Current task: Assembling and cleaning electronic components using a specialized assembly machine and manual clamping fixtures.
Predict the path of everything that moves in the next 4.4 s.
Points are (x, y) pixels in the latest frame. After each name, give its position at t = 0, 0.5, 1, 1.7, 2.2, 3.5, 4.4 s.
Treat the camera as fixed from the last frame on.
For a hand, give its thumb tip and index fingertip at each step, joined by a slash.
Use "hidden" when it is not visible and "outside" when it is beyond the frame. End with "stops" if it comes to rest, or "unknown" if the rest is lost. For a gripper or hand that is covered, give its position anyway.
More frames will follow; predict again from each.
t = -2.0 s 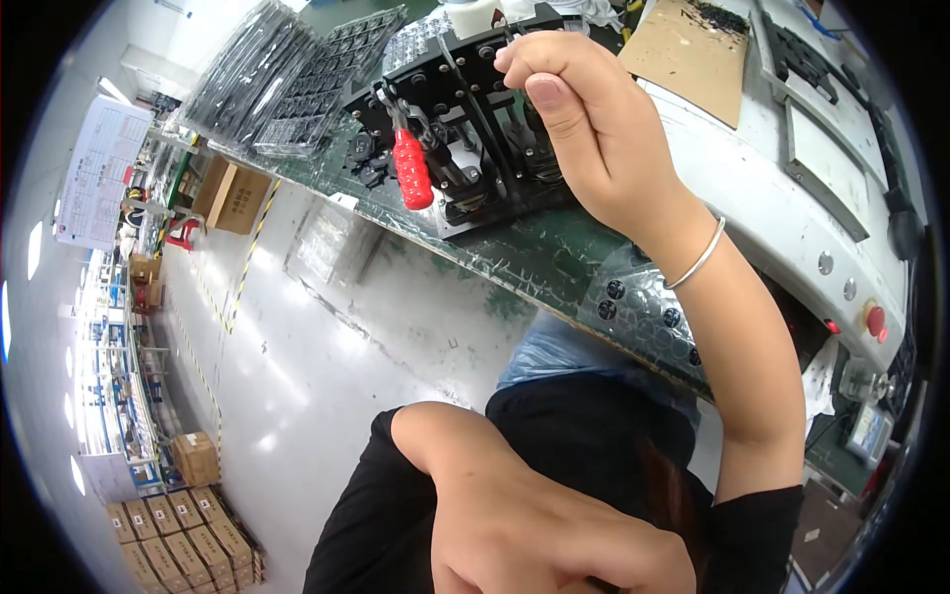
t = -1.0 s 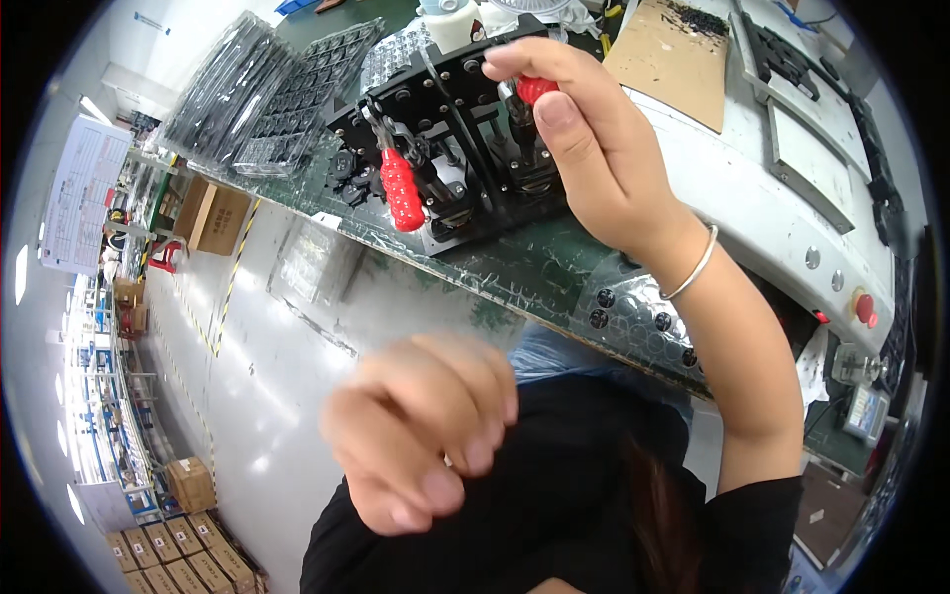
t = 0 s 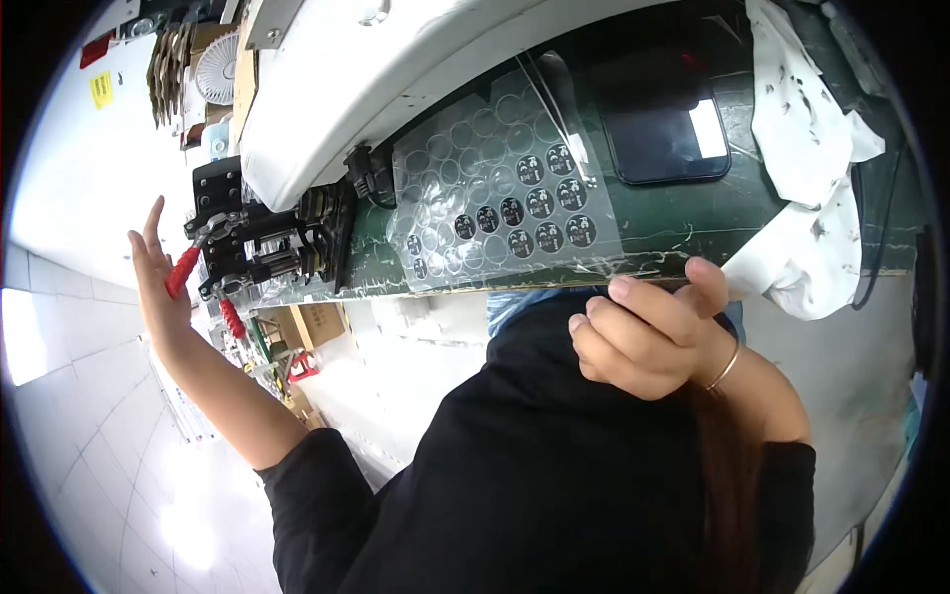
brown cardboard sheet with black residue: (243, 82) (243, 82) (243, 82) (243, 82) (243, 82) (265, 33) (236, 29)
left hand: (123, 252)/(145, 215) (154, 242)/(186, 196) (161, 234)/(185, 201) (91, 486)/(94, 467) unknown
right hand: (590, 336)/(584, 326) (585, 305)/(574, 283) (755, 285)/(793, 233) (776, 105)/(793, 20) (500, 126)/(412, 30) (553, 102)/(496, 5) (556, 92)/(492, 2)

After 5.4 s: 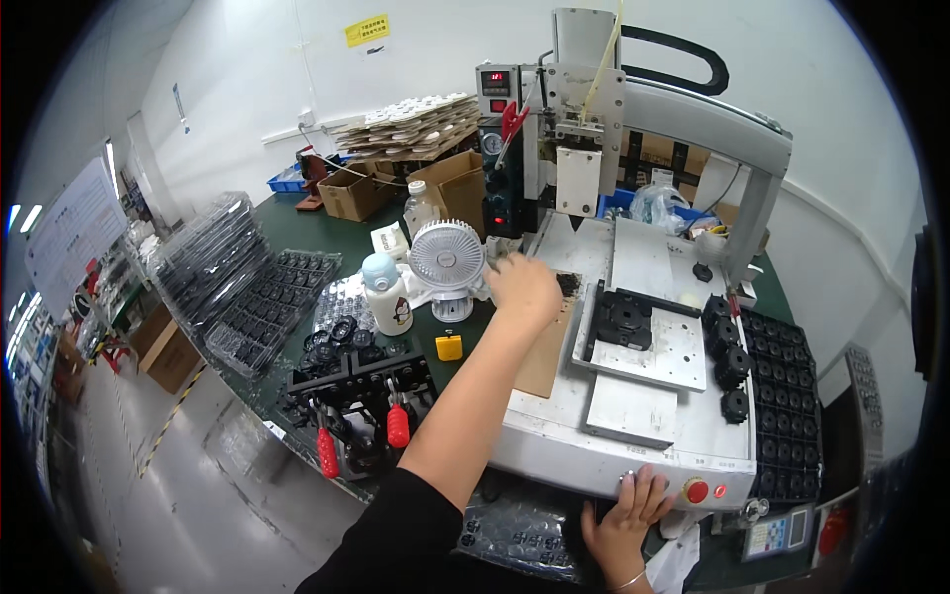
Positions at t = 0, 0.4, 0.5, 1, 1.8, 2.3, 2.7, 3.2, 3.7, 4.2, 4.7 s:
left hand: (546, 280)/(524, 267) (479, 201)/(480, 217) (475, 186)/(496, 201) (490, 194)/(480, 188) (473, 285)/(462, 280) (449, 229)/(448, 227) (488, 191)/(502, 208) (460, 181)/(483, 186) (480, 179)/(473, 186) (469, 184)/(481, 188) (478, 181)/(471, 189)
right hand: (595, 506)/(629, 477) (591, 511)/(616, 487) (589, 512)/(613, 488) (592, 515)/(610, 493) (597, 520)/(626, 493) (589, 522)/(617, 496) (588, 520)/(613, 491) (586, 521)/(599, 494) (589, 517)/(606, 490) stops

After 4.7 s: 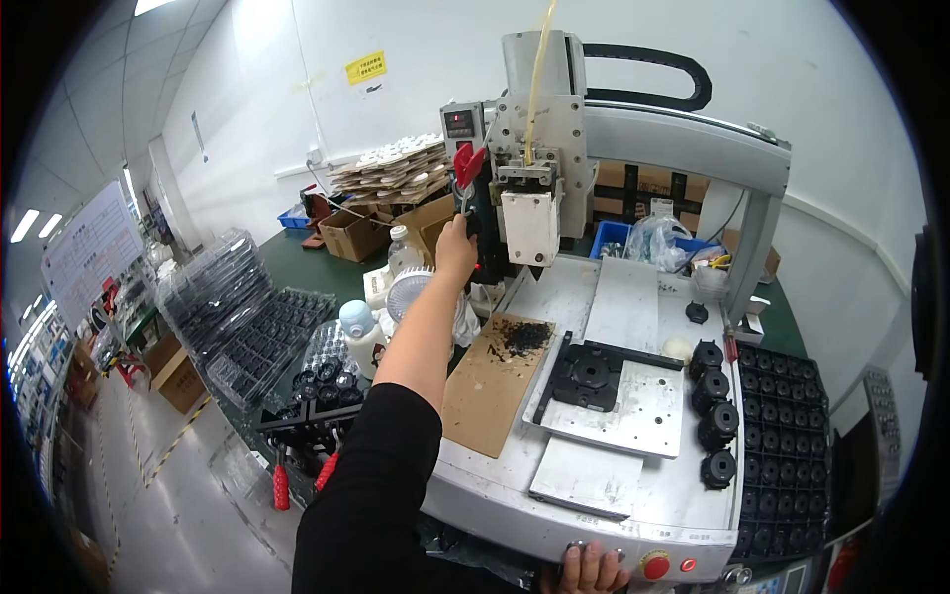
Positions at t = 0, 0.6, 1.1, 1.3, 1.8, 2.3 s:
black regulator knob: (468, 224) (470, 227) (457, 225) (449, 235) (454, 227) (437, 229)
left hand: (463, 225)/(458, 233) (453, 223)/(473, 231) (482, 232)/(470, 228) (466, 233)/(471, 245) (478, 217)/(498, 221) (465, 230)/(463, 240)
right hand: (554, 572)/(569, 551) (556, 571)/(569, 549) (568, 559)/(582, 545) (569, 557)/(585, 543) (601, 565)/(608, 552) (594, 553)/(600, 538)

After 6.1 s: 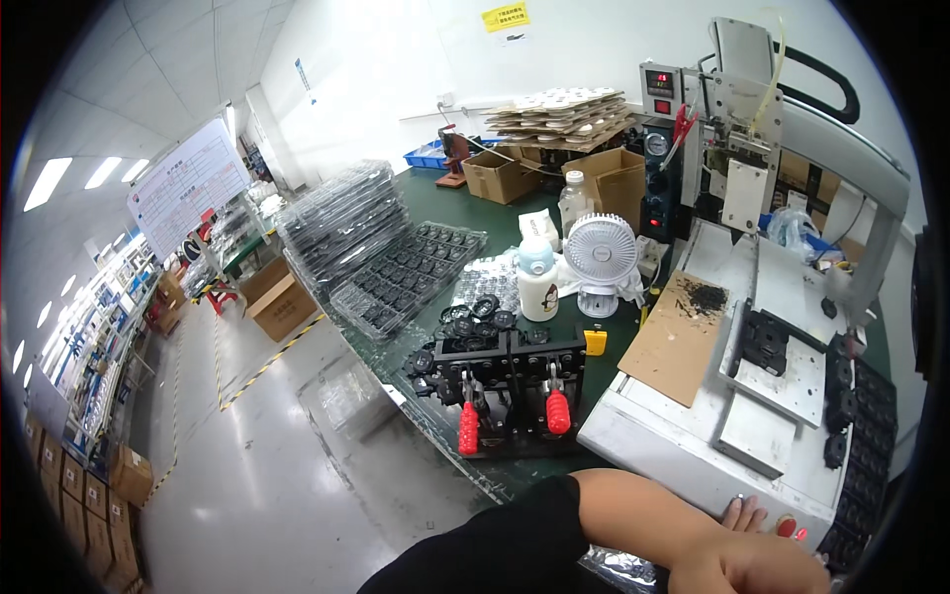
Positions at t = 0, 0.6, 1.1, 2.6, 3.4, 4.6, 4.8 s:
brown cardboard sheet with black residue: (675, 336) (683, 336) (689, 309) (686, 349) (690, 348) (703, 339) (703, 339)
round black plastic component: (766, 342) (766, 342) (766, 342) (766, 342) (766, 342) (767, 351) (788, 320)
round black plastic component: (842, 347) (842, 347) (842, 347) (847, 344) (836, 341) (819, 331) (796, 326)

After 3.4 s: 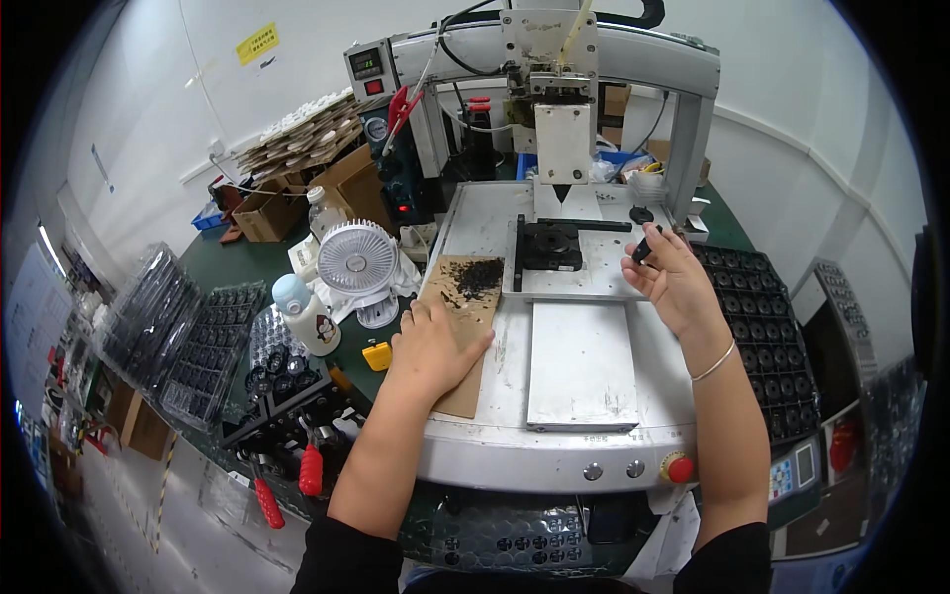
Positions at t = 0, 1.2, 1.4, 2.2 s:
brown cardboard sheet with black residue: (453, 333) (433, 333) stops
round black plastic component: (552, 244) (560, 292) (556, 257) (462, 439)
round black plastic component: (644, 248) (618, 246) (585, 252) (547, 293)
left hand: (483, 338)/(431, 303) (566, 275)/(532, 244) (565, 285)/(513, 208) (486, 456)/(414, 382)
right hand: (653, 225)/(646, 227) (608, 255)/(611, 233) (576, 270)/(581, 226) (607, 311)/(604, 245)

